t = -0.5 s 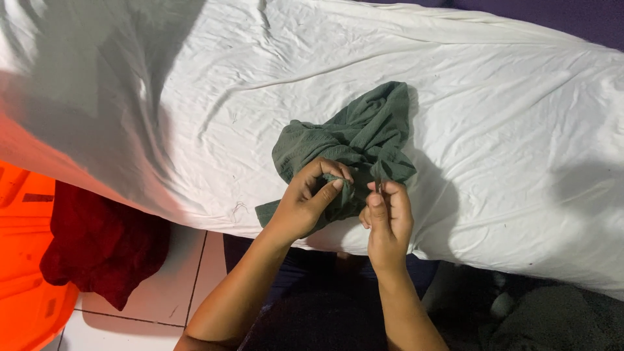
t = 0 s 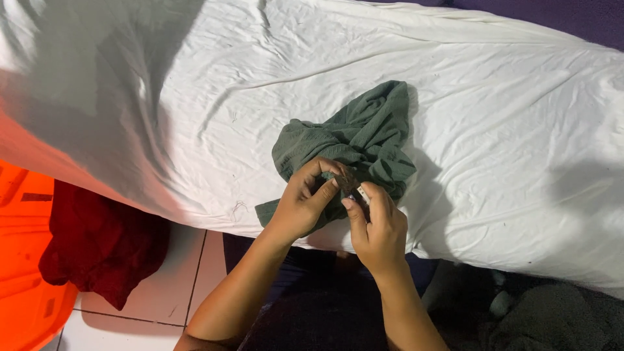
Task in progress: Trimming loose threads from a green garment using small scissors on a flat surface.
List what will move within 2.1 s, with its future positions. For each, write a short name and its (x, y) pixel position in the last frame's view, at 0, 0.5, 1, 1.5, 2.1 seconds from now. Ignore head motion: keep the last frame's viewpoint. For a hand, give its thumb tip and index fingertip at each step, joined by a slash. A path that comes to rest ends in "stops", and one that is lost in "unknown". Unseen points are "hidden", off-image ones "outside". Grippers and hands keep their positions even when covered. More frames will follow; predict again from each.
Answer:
small thread scissors: (353, 193) (363, 184) (359, 193) (384, 188) (376, 177)
right hand: (345, 198)/(360, 185) (364, 196)/(367, 187) (351, 200)/(360, 191) (362, 188)/(368, 179) (361, 182)/(356, 183)

